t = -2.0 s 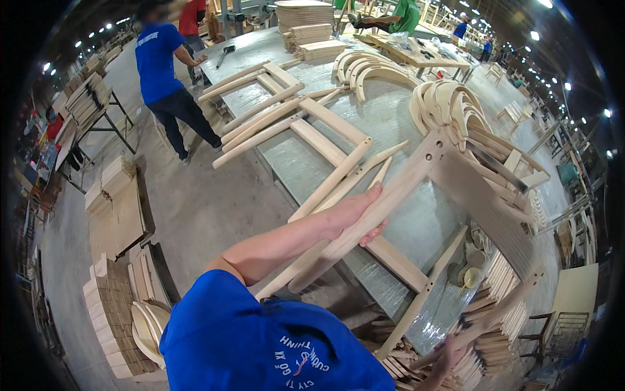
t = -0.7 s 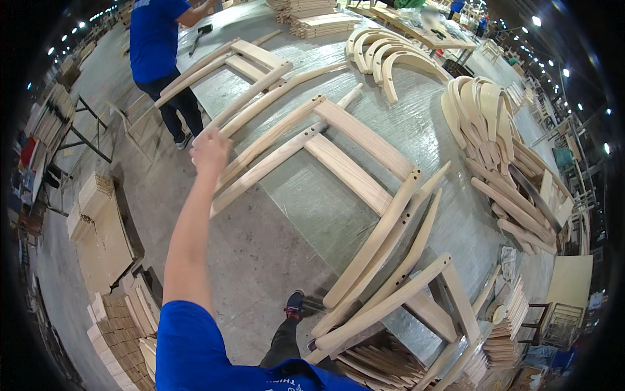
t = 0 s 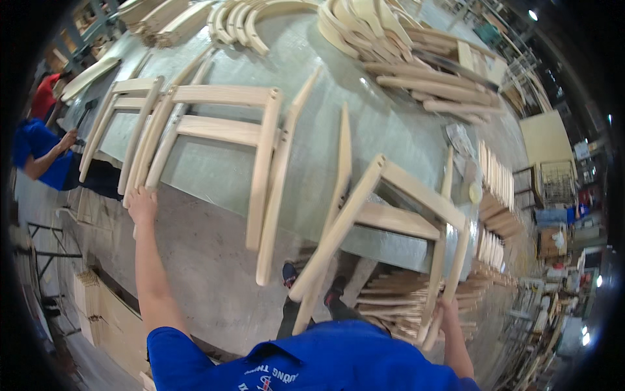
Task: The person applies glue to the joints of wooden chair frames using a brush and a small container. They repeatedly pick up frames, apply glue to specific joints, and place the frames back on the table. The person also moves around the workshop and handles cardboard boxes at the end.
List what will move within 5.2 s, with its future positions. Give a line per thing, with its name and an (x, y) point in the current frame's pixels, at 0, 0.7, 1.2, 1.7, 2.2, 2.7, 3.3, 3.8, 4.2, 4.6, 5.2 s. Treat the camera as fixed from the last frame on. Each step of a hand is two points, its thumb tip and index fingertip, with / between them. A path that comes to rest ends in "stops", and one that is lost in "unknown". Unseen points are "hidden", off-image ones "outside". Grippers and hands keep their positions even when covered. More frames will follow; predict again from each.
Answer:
U-shaped wooden chair leg frame: (422, 194) (375, 151) (386, 115) (379, 150) stops
H-shaped wooden chair back frame: (395, 221) (378, 211) (385, 168) (384, 190) stops
glue cup with brown flap: (474, 194) (474, 194) (474, 194) (474, 194) (474, 194) (462, 192) (414, 211) (309, 234) (300, 203) (334, 161) (306, 205)
thin wooden glue brush: hidden (469, 223) (469, 223) (469, 223) (469, 223) (480, 224) (498, 228) (379, 217) (382, 192) (393, 164) (356, 114)
left hand: (155, 192)/(142, 189) (280, 275)/(277, 278) (290, 219)/(284, 219) (281, 271)/(275, 270) (399, 197)/(394, 198) (461, 176)/(453, 178) (399, 184)/(410, 193) (272, 217)/(286, 205) (267, 194)/(285, 183) (298, 157)/(315, 149) (278, 204)/(294, 195)
right hand: (440, 302)/(442, 299) (428, 291)/(418, 299) (423, 236)/(435, 227) (420, 279)/(434, 264) (453, 248)/(444, 241) (476, 236)/(476, 230) (494, 225)/(491, 219) (364, 206)/(363, 207) (380, 183)/(377, 176) (381, 153)/(379, 159) (345, 116)/(348, 118)

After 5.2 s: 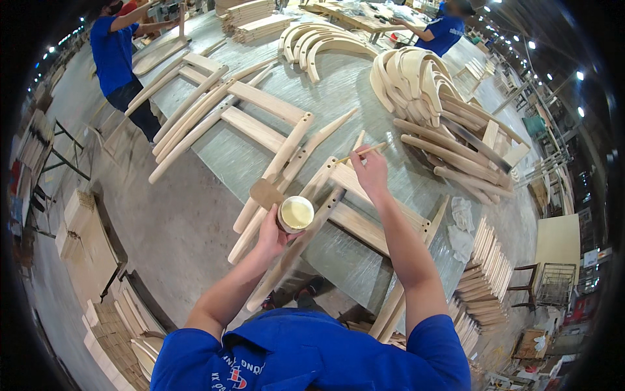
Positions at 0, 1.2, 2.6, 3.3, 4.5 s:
glue cup with brown flap: (296, 214) (293, 227) (290, 200) (306, 219) (300, 246)
thin wooden glue brush: (361, 152) (353, 145) (352, 210) (377, 200) (350, 192)
left hand: (275, 205)/(292, 204) (273, 217)/(291, 217) (269, 186)/(287, 184) (287, 207)/(303, 208) (281, 233)/(299, 235)
right hand: (353, 153)/(356, 155) (343, 149)/(346, 149) (358, 204)/(359, 202) (373, 195)/(374, 196) (344, 190)/(348, 190)

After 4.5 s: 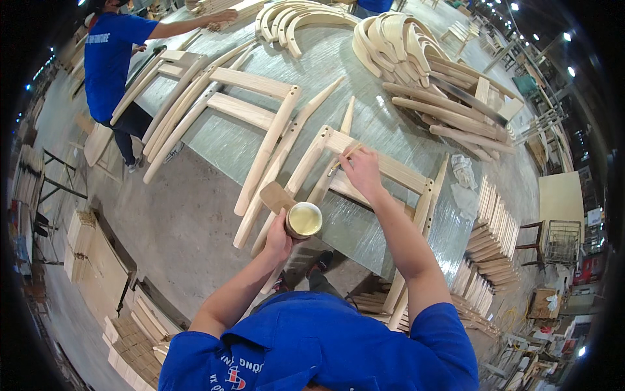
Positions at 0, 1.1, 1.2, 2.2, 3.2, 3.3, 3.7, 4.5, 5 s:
glue cup with brown flap: (304, 220) (299, 203) (299, 200) (407, 197) (390, 209) (389, 210) (384, 211) (386, 211) (416, 200)
thin wooden glue brush: (347, 158) (355, 169) (357, 171) (438, 209) (454, 177) (455, 176) (449, 170) (444, 173) (463, 208)
left hand: (283, 210)/(301, 210) (277, 192)/(288, 192) (277, 188)/(288, 188) (390, 184)/(403, 187) (374, 201)/(385, 203) (373, 201)/(384, 204) (368, 202)/(379, 205) (371, 200)/(382, 202) (398, 185)/(404, 182)
right hand: (340, 158)/(345, 157) (345, 171)/(350, 173) (348, 173)/(352, 175) (450, 210)/(445, 215) (447, 178)/(450, 179) (449, 176)/(452, 176) (440, 173)/(443, 173) (440, 178)/(442, 177) (459, 202)/(457, 204)

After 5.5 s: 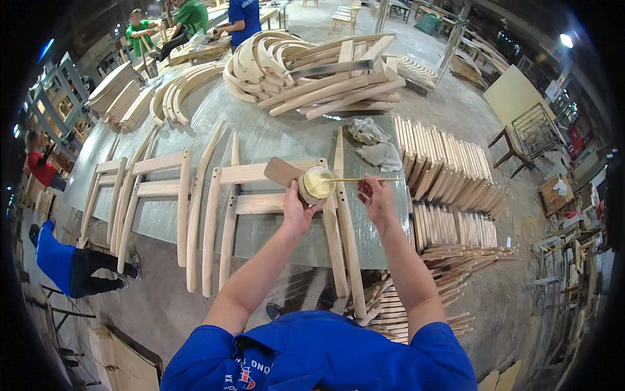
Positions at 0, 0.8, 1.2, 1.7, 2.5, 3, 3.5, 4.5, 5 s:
glue cup with brown flap: (316, 184) (301, 219) (295, 227) (294, 229) (291, 235) (294, 238) (297, 238) (286, 231) (249, 238)
thin wooden glue brush: (359, 180) (356, 178) (353, 178) (351, 178) (349, 181) (376, 190) (372, 193) (368, 192) (268, 196)
left hand: (294, 183)/(306, 178) (280, 217)/(294, 214) (274, 226)/(288, 222) (273, 229)/(287, 225) (270, 232)/(285, 229) (272, 233)/(287, 230) (275, 233)/(289, 231) (265, 227)/(281, 224) (231, 225)/(248, 224)
right hand: (367, 175)/(368, 179) (352, 178)/(357, 176) (350, 177)/(354, 176) (346, 179)/(350, 179) (346, 182)/(351, 182) (376, 184)/(374, 187) (375, 186)/(374, 190) (372, 187)/(372, 191) (257, 205)/(261, 200)

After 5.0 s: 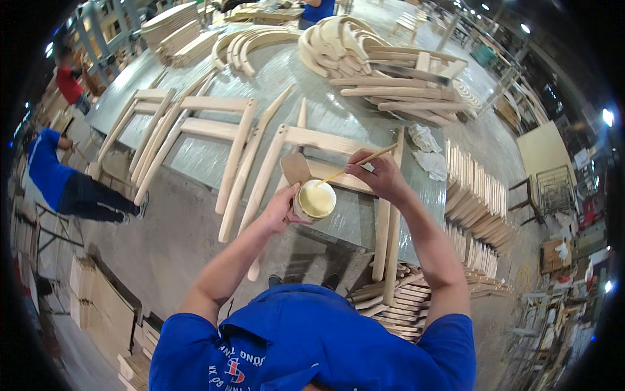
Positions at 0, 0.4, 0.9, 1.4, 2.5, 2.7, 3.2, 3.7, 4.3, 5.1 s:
glue cup with brown flap: (316, 199) (271, 187) (247, 197) (246, 203) (429, 180) (428, 175) stops
thin wooden glue brush: (358, 163) (287, 182) (255, 157) (260, 179) (438, 198) (432, 193) (422, 205) stops
left hand: (294, 182)/(309, 187) (254, 179)/(272, 179) (235, 185)/(253, 185) (236, 184)/(252, 188) (423, 167)/(419, 172) (415, 158)/(410, 158) (264, 174)/(261, 174) (135, 191)/(140, 206) (214, 185)/(212, 203) (318, 180)/(320, 199)
right hand: (349, 168)/(351, 165) (287, 188)/(294, 184) (255, 170)/(258, 165) (277, 183)/(274, 186) (438, 221)/(436, 214) (434, 216)/(431, 210) (420, 215)/(415, 212) (420, 212)/(414, 212) (426, 235)/(424, 234) (440, 147)/(441, 144)

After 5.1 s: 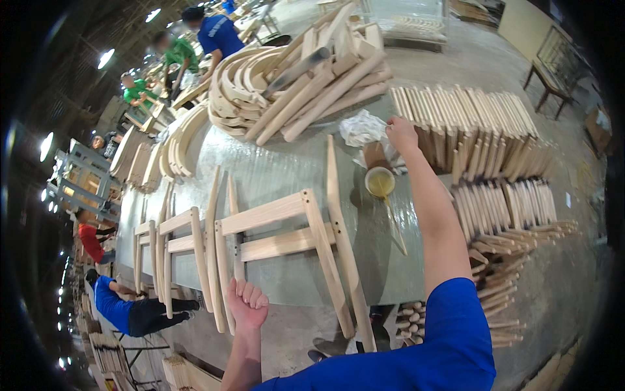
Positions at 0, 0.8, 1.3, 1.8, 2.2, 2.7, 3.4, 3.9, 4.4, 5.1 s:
crumpled white rag: (362, 128) (259, 187) (222, 279) (188, 307) (205, 278) (365, 111) (368, 125) (368, 125) hidden hidden
left hand: (234, 280)/(239, 297) (202, 242)/(212, 258) (195, 280)/(201, 268) (167, 305)/(177, 321) (166, 293)/(177, 309) (206, 304)/(209, 314) (249, 324)/(249, 326) (295, 351)/(292, 349) outside outside
right hand: (384, 129)/(386, 123) (269, 190)/(265, 169) (227, 300)/(218, 280) (194, 320)/(185, 308) (207, 283)/(206, 268) (376, 84)/(402, 82) (313, 191)/(310, 195) (349, 382)/(349, 381) outside outside

